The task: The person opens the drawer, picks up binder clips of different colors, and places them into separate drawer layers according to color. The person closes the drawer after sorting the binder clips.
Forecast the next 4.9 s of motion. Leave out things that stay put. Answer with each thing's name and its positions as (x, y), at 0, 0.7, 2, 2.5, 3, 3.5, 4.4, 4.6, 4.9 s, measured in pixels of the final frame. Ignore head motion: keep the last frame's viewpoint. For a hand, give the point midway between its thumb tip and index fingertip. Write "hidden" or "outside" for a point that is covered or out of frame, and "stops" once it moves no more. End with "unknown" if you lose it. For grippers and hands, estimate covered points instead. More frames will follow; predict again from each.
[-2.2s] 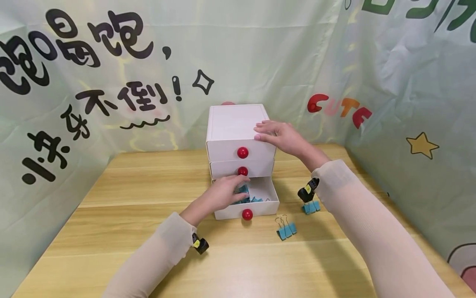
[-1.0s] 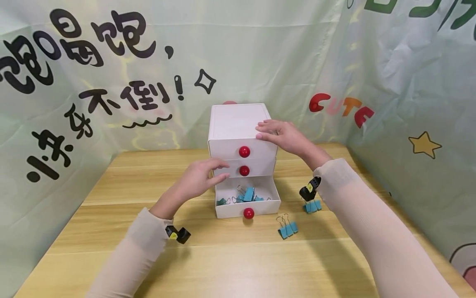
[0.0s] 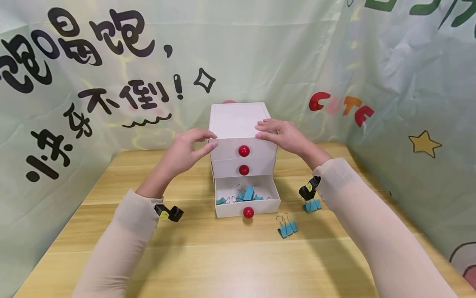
left hand: (220, 141) (230, 133) (233, 134) stops

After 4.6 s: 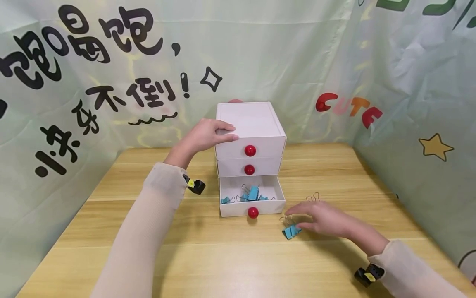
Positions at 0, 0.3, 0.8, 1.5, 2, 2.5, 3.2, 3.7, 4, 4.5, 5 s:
bunch of teal binder clips: (291, 230) (290, 229) (290, 231) (288, 232) (281, 219) (280, 206) (270, 191) (269, 188) (262, 190) stops
right hand: (295, 222) (293, 224) (292, 228) (292, 231) (292, 221) (290, 207) (279, 182) (279, 178) (283, 177) (298, 185) (312, 193)

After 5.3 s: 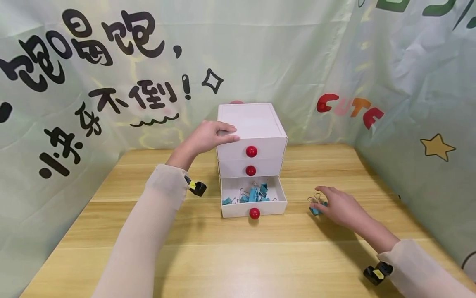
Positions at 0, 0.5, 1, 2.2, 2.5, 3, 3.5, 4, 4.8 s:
bunch of teal binder clips: (318, 207) (318, 205) (316, 205) (287, 188) (274, 186) (253, 187) (245, 186) (240, 191) (240, 192)
right hand: (319, 198) (318, 202) (317, 205) (289, 190) (276, 188) (255, 189) (244, 188) (246, 190) (262, 208)

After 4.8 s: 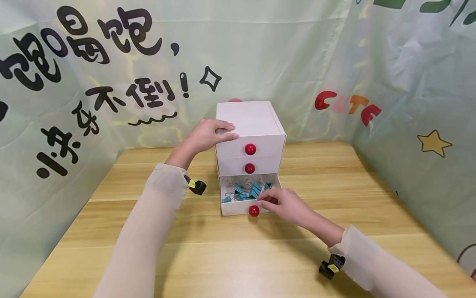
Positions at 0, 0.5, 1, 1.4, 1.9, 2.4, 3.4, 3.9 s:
right hand: (262, 205) (264, 214) (263, 216) (260, 211) (257, 211) (257, 208) (255, 199) unknown

